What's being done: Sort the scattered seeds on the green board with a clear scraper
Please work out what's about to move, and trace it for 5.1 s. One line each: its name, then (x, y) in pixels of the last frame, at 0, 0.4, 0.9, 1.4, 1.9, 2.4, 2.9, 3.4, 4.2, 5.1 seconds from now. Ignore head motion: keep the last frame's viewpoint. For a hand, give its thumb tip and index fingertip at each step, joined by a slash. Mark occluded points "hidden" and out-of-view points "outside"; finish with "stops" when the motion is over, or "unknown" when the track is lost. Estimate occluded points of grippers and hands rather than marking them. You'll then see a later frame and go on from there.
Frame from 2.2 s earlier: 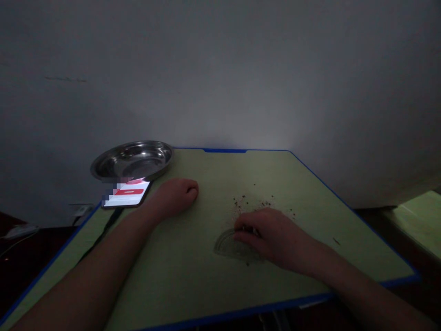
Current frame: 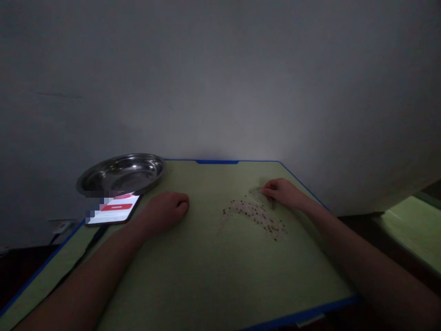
clear semicircular plastic scraper: (262, 196) (232, 194) (225, 224) (244, 222) (241, 249) (259, 260) (259, 276) (277, 292) (251, 234) (248, 220)
pile of mixed seeds: (256, 216) (256, 216) (249, 227) (254, 238) (248, 256) (254, 224) (254, 224) (254, 224) (252, 231) (243, 220)
right hand: (262, 191)/(268, 199) (231, 189)/(232, 192) (218, 218)/(216, 220) (241, 213)/(242, 217) (237, 241)/(239, 246) (257, 252)/(259, 258) (255, 270)/(255, 273) (274, 282)/(277, 293) (250, 225)/(249, 230) (246, 222)/(248, 222)

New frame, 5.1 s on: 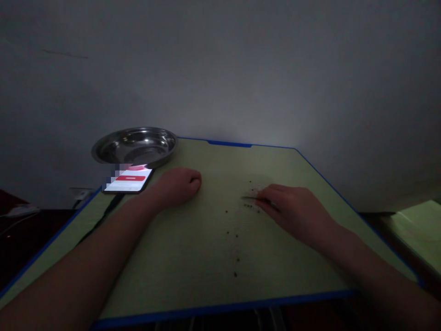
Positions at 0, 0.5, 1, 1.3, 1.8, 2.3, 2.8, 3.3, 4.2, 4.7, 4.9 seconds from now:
clear semicircular plastic scraper: (260, 201) (273, 234) (273, 256) (268, 280) (262, 265) (244, 283) (271, 246) (268, 259) (239, 258) (245, 283) (252, 289)
pile of mixed seeds: (255, 200) (273, 199) stops
right hand: (258, 203)/(259, 204) (276, 232)/(275, 236) (267, 243)/(266, 251) (264, 269)/(261, 274) (254, 251)/(253, 259) (235, 270)/(234, 278) (267, 236)/(266, 247) (261, 246)/(261, 256) (234, 246)/(230, 252) (237, 270)/(235, 277) (243, 279)/(243, 288)

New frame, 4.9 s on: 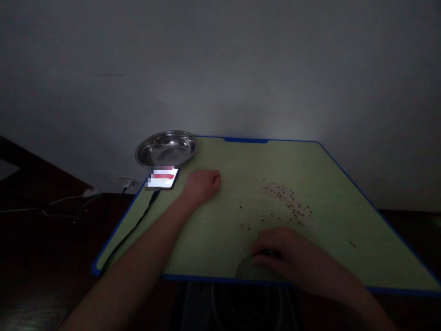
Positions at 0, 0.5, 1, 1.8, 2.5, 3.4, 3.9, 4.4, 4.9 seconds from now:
clear semicircular plastic scraper: (260, 269) (288, 222) (280, 225) (281, 240) (275, 248) (276, 241) (276, 230) (281, 209) (259, 200)
right hand: (253, 261)/(254, 268) (287, 213)/(284, 220) (278, 213)/(278, 222) (278, 227)/(278, 235) (270, 237)/(269, 244) (270, 237)/(271, 243) (275, 221)/(273, 226) (279, 203)/(278, 209) (257, 195)/(259, 200)

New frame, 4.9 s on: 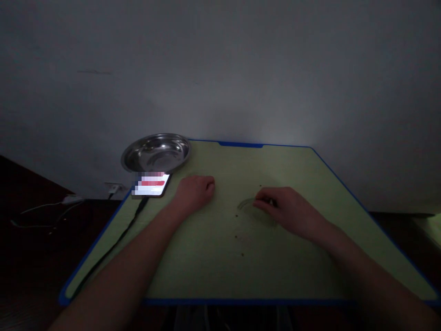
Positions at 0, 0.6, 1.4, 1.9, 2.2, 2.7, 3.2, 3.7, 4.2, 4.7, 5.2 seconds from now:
clear semicircular plastic scraper: (256, 209) (258, 235) (259, 236) (254, 247) (264, 233) (267, 232) (264, 242) (260, 243) (260, 247) (256, 248) (260, 228)
right hand: (254, 203)/(256, 208) (256, 224)/(258, 232) (256, 228)/(257, 236) (251, 239)/(252, 247) (260, 226)/(261, 233) (261, 225)/(263, 232) (259, 233)/(260, 241) (255, 237)/(256, 245) (257, 240)/(257, 248) (252, 236)/(254, 246) (257, 217)/(260, 226)

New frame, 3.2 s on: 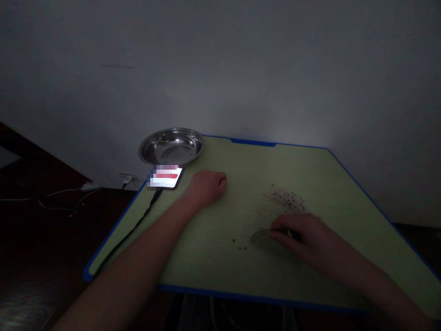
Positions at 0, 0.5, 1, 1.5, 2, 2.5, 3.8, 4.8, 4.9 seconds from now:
clear semicircular plastic scraper: (276, 241) (272, 242) (271, 245) (267, 246) (271, 227) (254, 240) (262, 283) (288, 193) (283, 194)
pile of mixed seeds: (290, 201) (290, 201) (290, 201) (290, 201) (290, 201) (290, 201) (290, 201) (289, 209) (285, 209)
right hand: (271, 232)/(271, 240) (267, 235)/(268, 243) (268, 238)/(268, 247) (263, 234)/(265, 244) (270, 216)/(271, 225) (253, 230)/(257, 238) (255, 274)/(261, 279) (289, 187)/(288, 191) (284, 188)/(284, 194)

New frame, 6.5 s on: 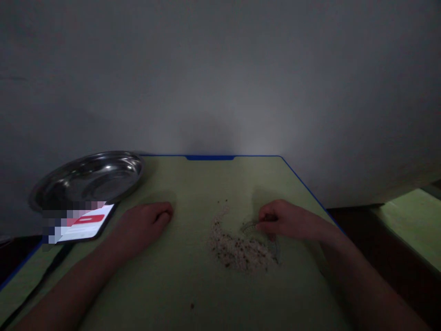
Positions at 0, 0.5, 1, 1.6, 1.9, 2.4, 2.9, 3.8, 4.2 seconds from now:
clear semicircular plastic scraper: (262, 237) (245, 255) (234, 282) (274, 276) (303, 322) outside (270, 328) (268, 319) (263, 327)
pile of mixed seeds: (240, 251) (233, 264) (225, 287) stops
right hand: (259, 228)/(268, 236) (242, 242)/(248, 250) (229, 272)/(233, 280) (266, 262)/(273, 273) (292, 312)/(299, 327) outside (264, 322)/outside (264, 317)/outside (256, 322)/outside

